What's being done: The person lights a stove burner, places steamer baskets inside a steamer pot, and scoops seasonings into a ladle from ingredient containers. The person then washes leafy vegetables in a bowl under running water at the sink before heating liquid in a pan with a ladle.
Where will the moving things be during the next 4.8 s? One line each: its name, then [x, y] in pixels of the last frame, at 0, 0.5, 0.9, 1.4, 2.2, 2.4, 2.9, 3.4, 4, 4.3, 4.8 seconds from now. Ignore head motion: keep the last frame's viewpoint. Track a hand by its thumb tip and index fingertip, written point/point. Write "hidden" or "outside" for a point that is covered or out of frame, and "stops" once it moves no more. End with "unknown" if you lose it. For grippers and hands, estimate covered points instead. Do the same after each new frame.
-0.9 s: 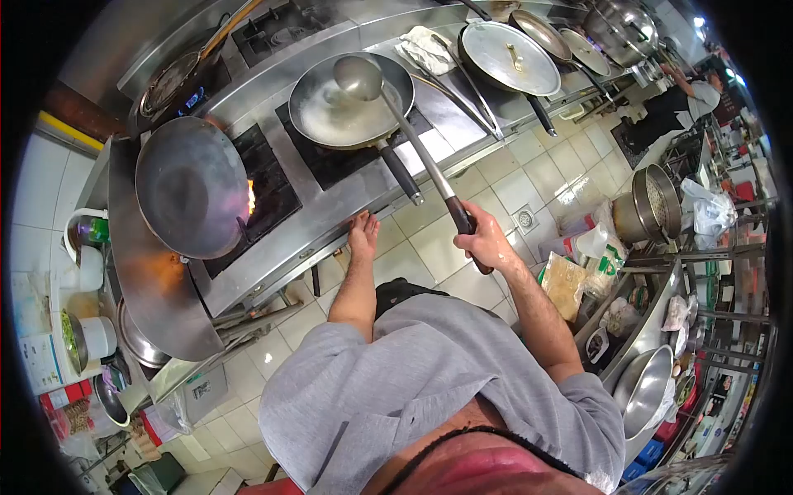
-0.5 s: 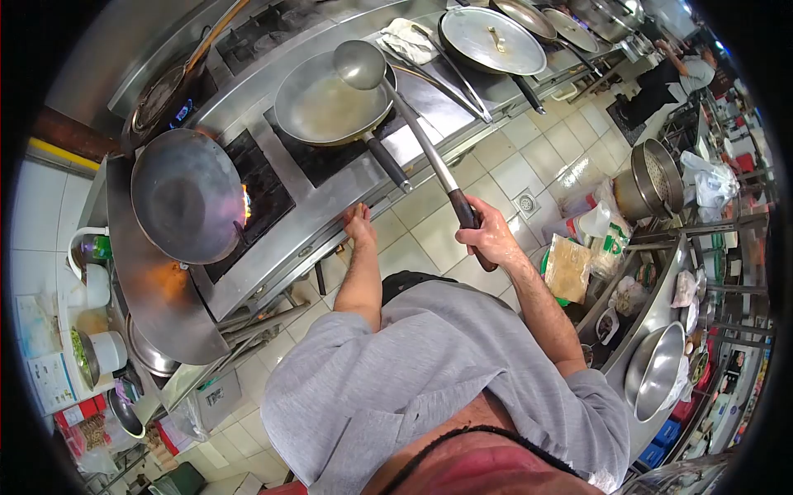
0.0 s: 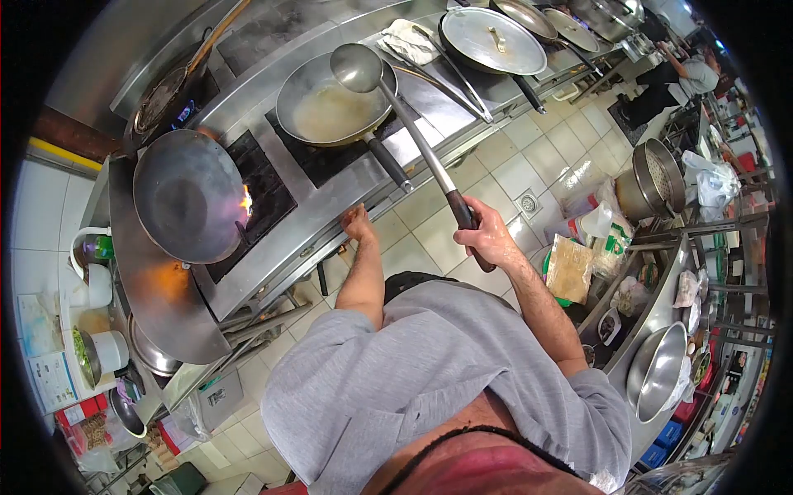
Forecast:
long steel ladle with dark handle: [419, 139] [424, 136] [413, 134] [424, 131] [662, 344] [667, 419] outside outside outside [633, 491] outside
frying pan with black handle: [336, 100] [336, 100] [336, 100] [334, 98] [605, 203] [663, 288] [686, 446] [683, 472] [681, 468] [682, 463] [681, 457]
left hand: [360, 207]/[352, 210] [361, 205]/[351, 209] [376, 189]/[402, 190] [391, 153]/[383, 162] [554, 277]/[544, 282] [610, 324]/[606, 330] [660, 427]/[660, 422] [658, 459]/[661, 452] [655, 460]/[658, 454] [657, 453]/[660, 448] [657, 449]/[658, 446]
right hand: [458, 238]/[456, 204] [459, 238]/[458, 203] [448, 235]/[445, 201] [451, 245]/[449, 209] [586, 405]/[605, 370] [601, 452]/[619, 428] outside outside outside stops

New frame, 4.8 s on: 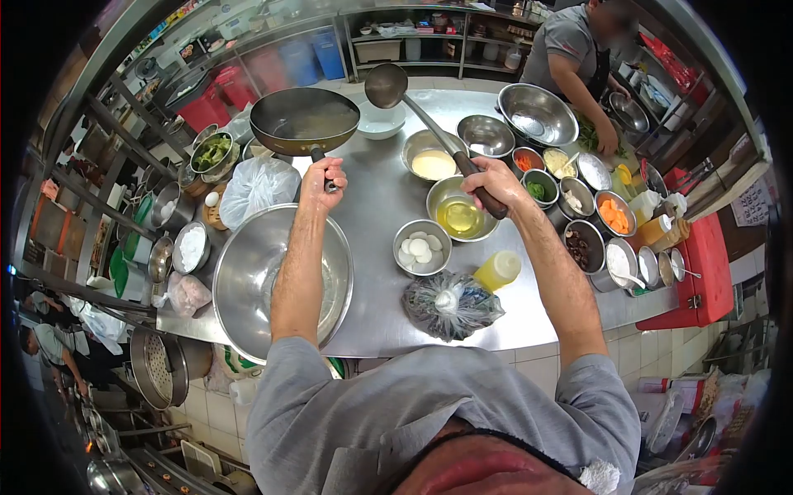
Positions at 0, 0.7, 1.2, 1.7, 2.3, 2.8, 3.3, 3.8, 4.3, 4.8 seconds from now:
long steel ladle with dark handle: [431, 126] [470, 131] [494, 144] [507, 157] [541, 181] [575, 198] [592, 213] [648, 268] [704, 373] [692, 444]
frying pan with black handle: [305, 120] [321, 110] [329, 104] [332, 101] [339, 97] [351, 87] [363, 76] [442, 73] [705, 296] [698, 431]
left hand: [337, 158]/[332, 162] [352, 145]/[342, 148] [357, 137]/[347, 139] [355, 135]/[350, 136] [357, 134]/[356, 136] [364, 136]/[360, 137] [367, 141]/[364, 144] [414, 155]/[408, 158] [648, 363]/[643, 355] [672, 428]/[674, 425]
right hand: [466, 185]/[466, 177] [504, 210]/[499, 188] [524, 235]/[520, 206] [534, 255]/[530, 225] [559, 284]/[558, 252] [578, 303]/[580, 271] [584, 323]/[590, 291] [613, 368]/[625, 338] [663, 443]/[672, 417] [680, 441]/[677, 442]

